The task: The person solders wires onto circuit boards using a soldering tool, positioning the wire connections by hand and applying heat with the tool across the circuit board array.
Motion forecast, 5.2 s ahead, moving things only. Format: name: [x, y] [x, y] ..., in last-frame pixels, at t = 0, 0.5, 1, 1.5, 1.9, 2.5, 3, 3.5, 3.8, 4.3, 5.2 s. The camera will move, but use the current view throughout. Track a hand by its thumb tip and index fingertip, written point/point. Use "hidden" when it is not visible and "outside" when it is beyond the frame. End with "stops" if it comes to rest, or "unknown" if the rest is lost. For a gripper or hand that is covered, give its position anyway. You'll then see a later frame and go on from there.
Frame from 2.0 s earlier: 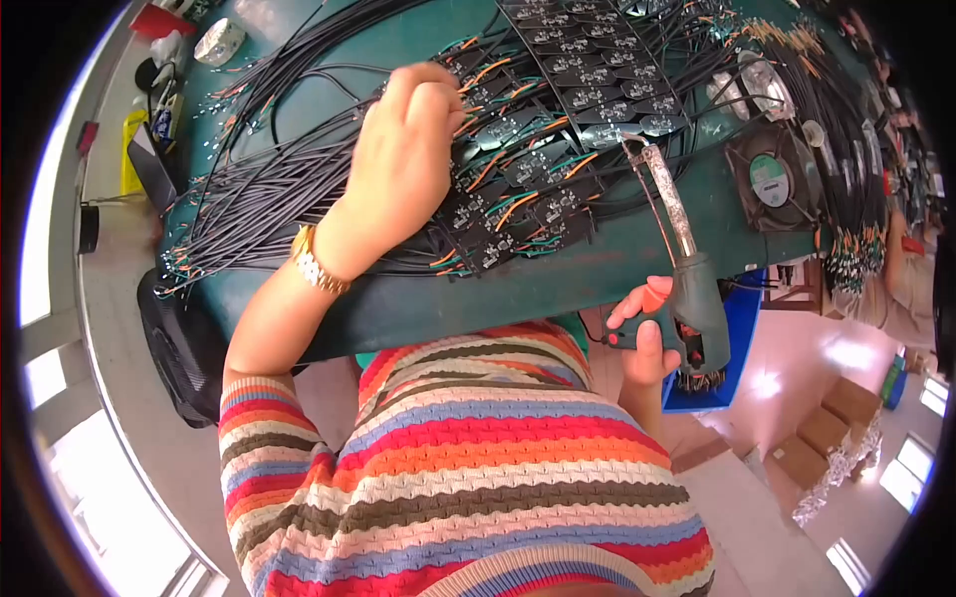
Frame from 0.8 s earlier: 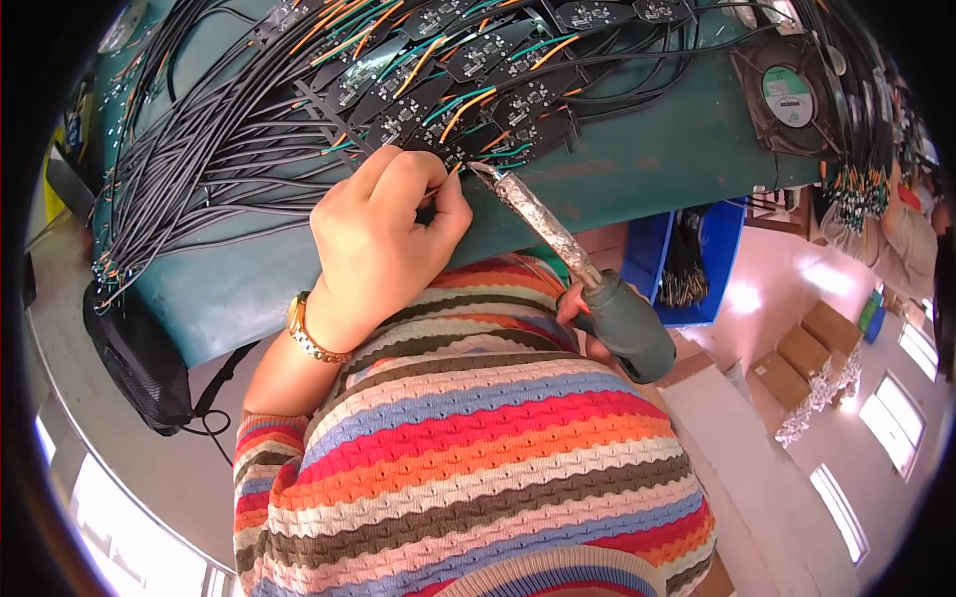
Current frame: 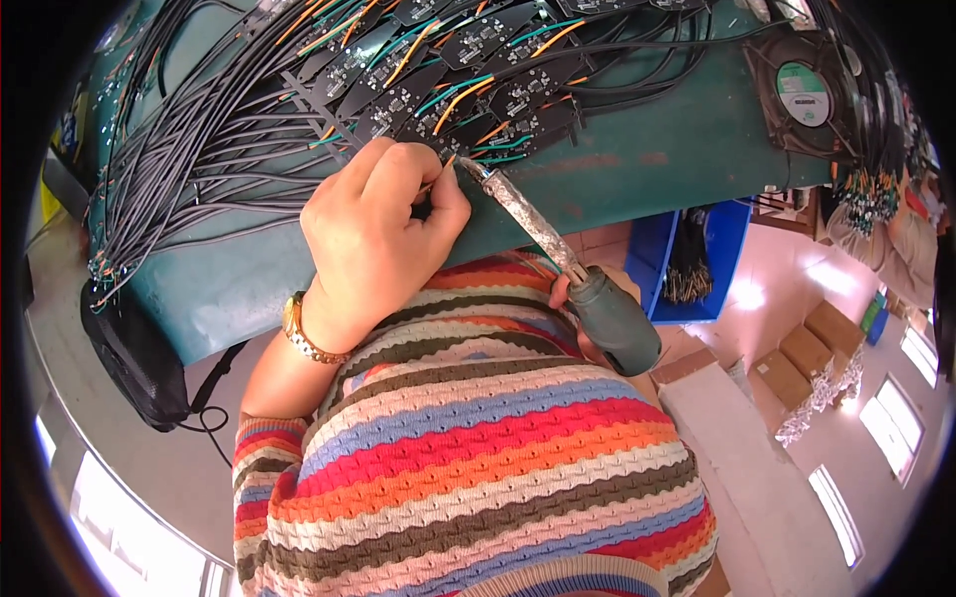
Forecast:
green soldering gun: [593, 293] [667, 301] [640, 277] [626, 264] [630, 267] [677, 279] [684, 253] [697, 239] [684, 242] [661, 226] [552, 216]
black cable with orange and green leads: [447, 164] [454, 165] [445, 154] [442, 148] [443, 148] [442, 143] [394, 169] [350, 196] [326, 213] stops
black cable with orange and green leads: hidden hidden hidden hidden hidden hidden hidden hidden hidden outside [355, 99]
left hand: [444, 171]/[435, 176] [445, 170]/[436, 179] [435, 170]/[422, 176] [427, 158]/[419, 164] [432, 158]/[420, 161] [439, 151]/[424, 157] [468, 181]/[434, 166] [389, 97]/[348, 86] outside outside [347, 97]/[328, 99]
right hand: [562, 308]/[560, 294] [611, 287]/[584, 311] [604, 346]/[598, 318] [594, 324]/[596, 297] [591, 325]/[591, 284] [604, 314]/[610, 295] [614, 299]/[634, 240] [632, 287]/[649, 230] [624, 287]/[639, 233] [596, 276]/[605, 226] [529, 266]/[530, 247]

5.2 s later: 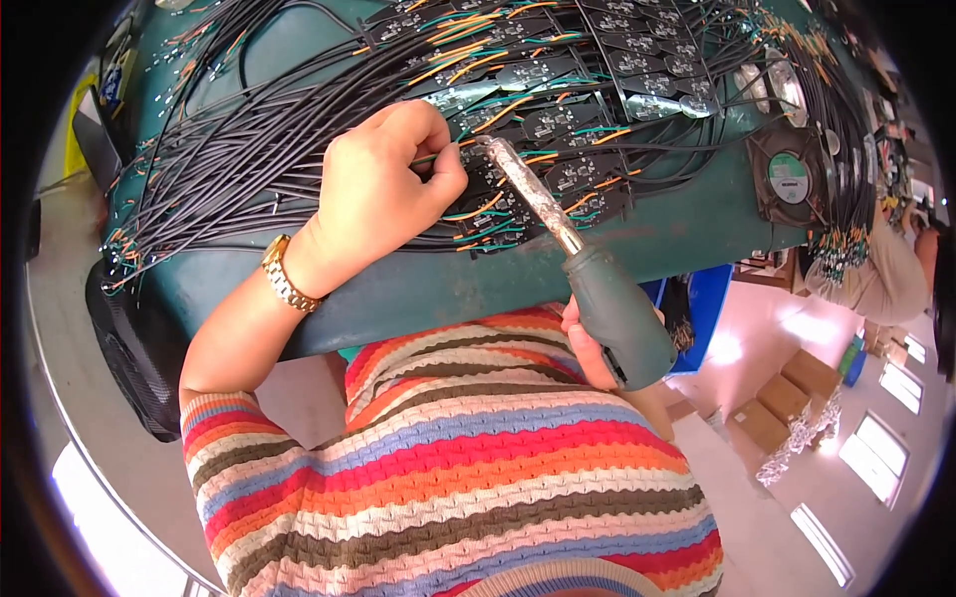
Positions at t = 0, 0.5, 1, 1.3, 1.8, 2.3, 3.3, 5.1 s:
green soldering gun: [593, 273] [598, 272] [642, 289] [630, 295] [609, 286] [614, 288] [698, 289] [658, 333]
black cable with orange and green leads: [445, 151] [457, 147] [463, 144] [471, 147] [475, 160] [477, 159] [421, 166] hidden
left hand: [446, 149]/[433, 147] [453, 150]/[438, 145] [453, 148]/[439, 146] [457, 154]/[451, 147] [464, 164]/[456, 159] [465, 158]/[457, 152] [450, 35]/[439, 32] unknown
right hand: [573, 313]/[574, 298] [576, 309]/[577, 301] [585, 336]/[597, 281] [585, 345]/[589, 295] [575, 335]/[581, 302] [570, 338]/[578, 305] [654, 335]/[659, 277] [620, 351]/[614, 327]

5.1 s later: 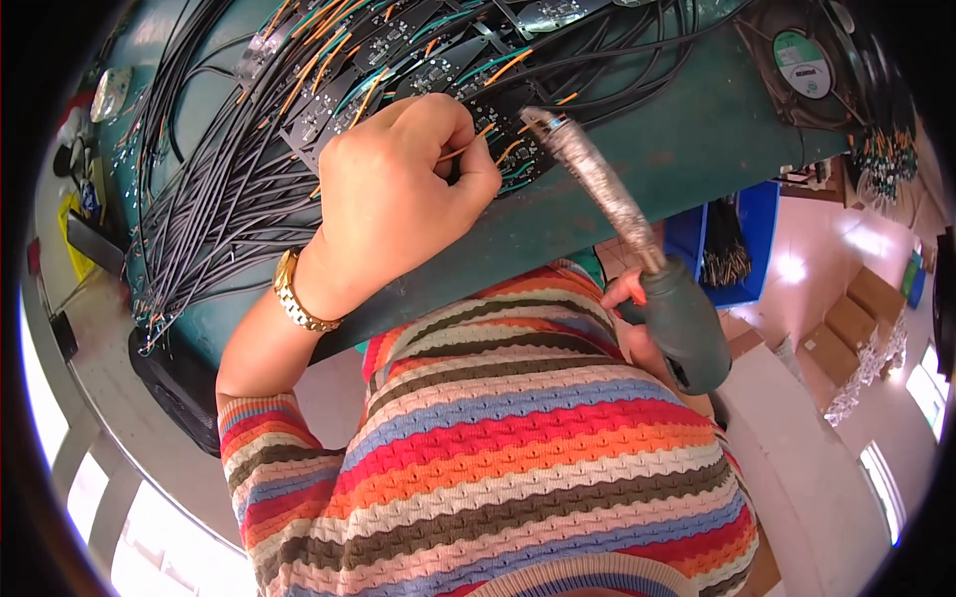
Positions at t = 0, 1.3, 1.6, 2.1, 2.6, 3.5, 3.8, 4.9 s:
green soldering gun: [668, 287] [640, 261] [641, 259] [684, 258] [676, 246] [698, 231] [702, 232] [644, 199]
black cable with orange and green leads: hidden hidden hidden hidden hidden outside outside [428, 90]
right hand: [617, 316]/[617, 282] [591, 280]/[601, 285] [608, 307]/[616, 289] [634, 310]/[633, 270] [627, 301]/[632, 251] [628, 281]/[634, 263] [637, 282]/[645, 267] [616, 280]/[611, 245]

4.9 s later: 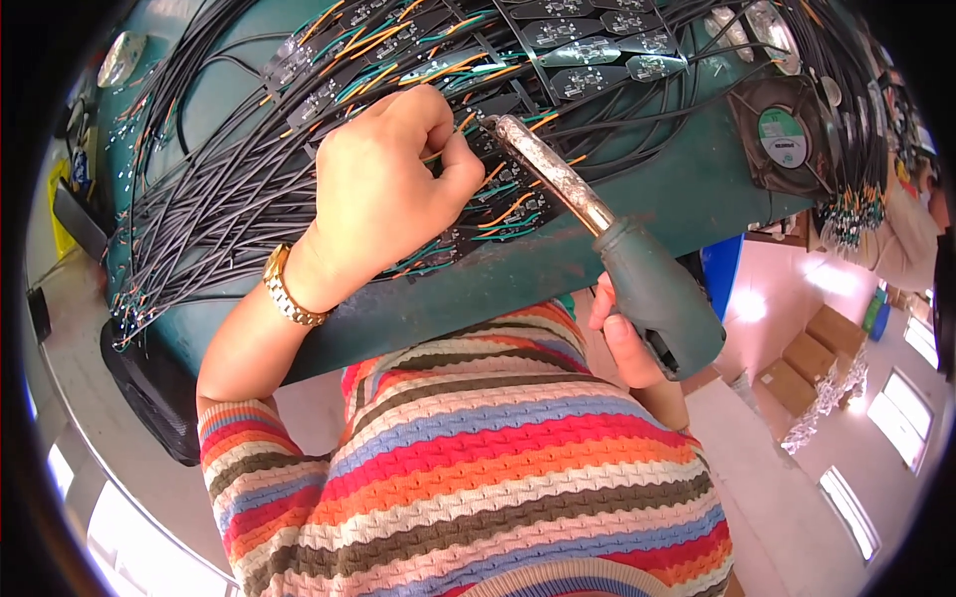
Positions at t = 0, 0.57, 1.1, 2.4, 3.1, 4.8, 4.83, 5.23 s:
green soldering gun: [627, 251] [637, 250] [700, 256] [617, 252] [651, 245] [590, 206] [589, 211] [563, 240]
left hand: [450, 142]/[432, 142] [459, 145]/[439, 146] [453, 145]/[440, 146] [445, 138]/[429, 142] [443, 137]/[426, 142] [336, 152]/[329, 156] [340, 153]/[330, 157] [343, 155]/[330, 162]
right hand: [597, 320]/[595, 289] [614, 322]/[613, 291] [640, 324]/[643, 259] [586, 306]/[586, 299] [612, 318]/[607, 253] [562, 293]/[554, 231] [561, 297]/[552, 235] [526, 326]/[536, 273]

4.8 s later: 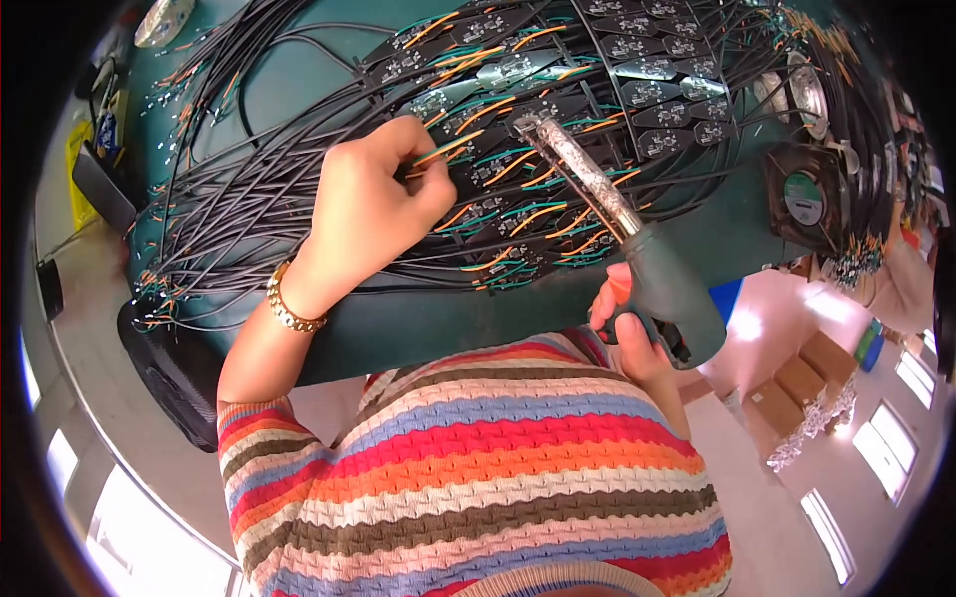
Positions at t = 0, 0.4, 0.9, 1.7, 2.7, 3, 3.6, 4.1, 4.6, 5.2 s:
green soldering gun: [648, 251] [616, 269] [614, 267] [626, 251] [603, 244] [650, 255] [691, 229] [661, 236] [641, 241] [661, 233]
black cable with orange and green leads: [426, 158] [427, 160] [431, 159] [429, 161] [430, 154] [430, 153] [478, 107] [507, 119] [510, 133] [525, 131]
left hand: [436, 165]/[425, 167] [438, 167]/[425, 171] [442, 166]/[429, 171] [441, 165]/[429, 167] [438, 160]/[426, 156] [437, 158]/[424, 157] [468, 120]/[458, 112] [519, 122]/[505, 116] [519, 131]/[506, 132] [525, 133]/[509, 133]
right hand: [619, 320]/[613, 266] [579, 339]/[589, 293] [585, 333]/[593, 303] [588, 329]/[596, 269] [573, 321]/[576, 301] [602, 325]/[608, 270] [651, 300]/[657, 249] [623, 306]/[632, 285] [625, 303]/[626, 286] [632, 308]/[635, 286]

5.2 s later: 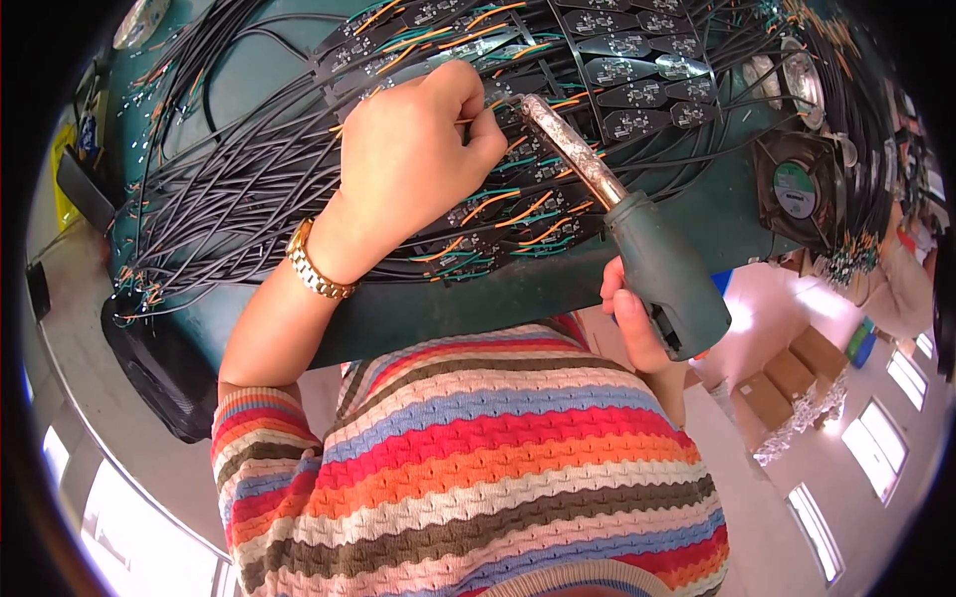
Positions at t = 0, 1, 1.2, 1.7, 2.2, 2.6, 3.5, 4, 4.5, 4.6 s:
green soldering gun: [633, 221] [660, 229] [652, 218] [630, 204] [626, 206] [627, 208] [635, 216] [622, 200] [634, 204] [661, 216]
black cable with orange and green leads: [481, 113] [491, 107] [488, 97] stops
left hand: [481, 116]/[462, 117] [485, 118]/[466, 116] [480, 107]/[462, 109] [471, 97]/[456, 96] stops
right hand: [600, 300]/[604, 277] [615, 274]/[621, 237] [610, 272]/[618, 237] [592, 278]/[590, 262] [587, 278]/[587, 259] [587, 278]/[585, 262] [578, 280]/[586, 266] [586, 268]/[589, 253] [590, 269]/[593, 260] [602, 273]/[608, 253]

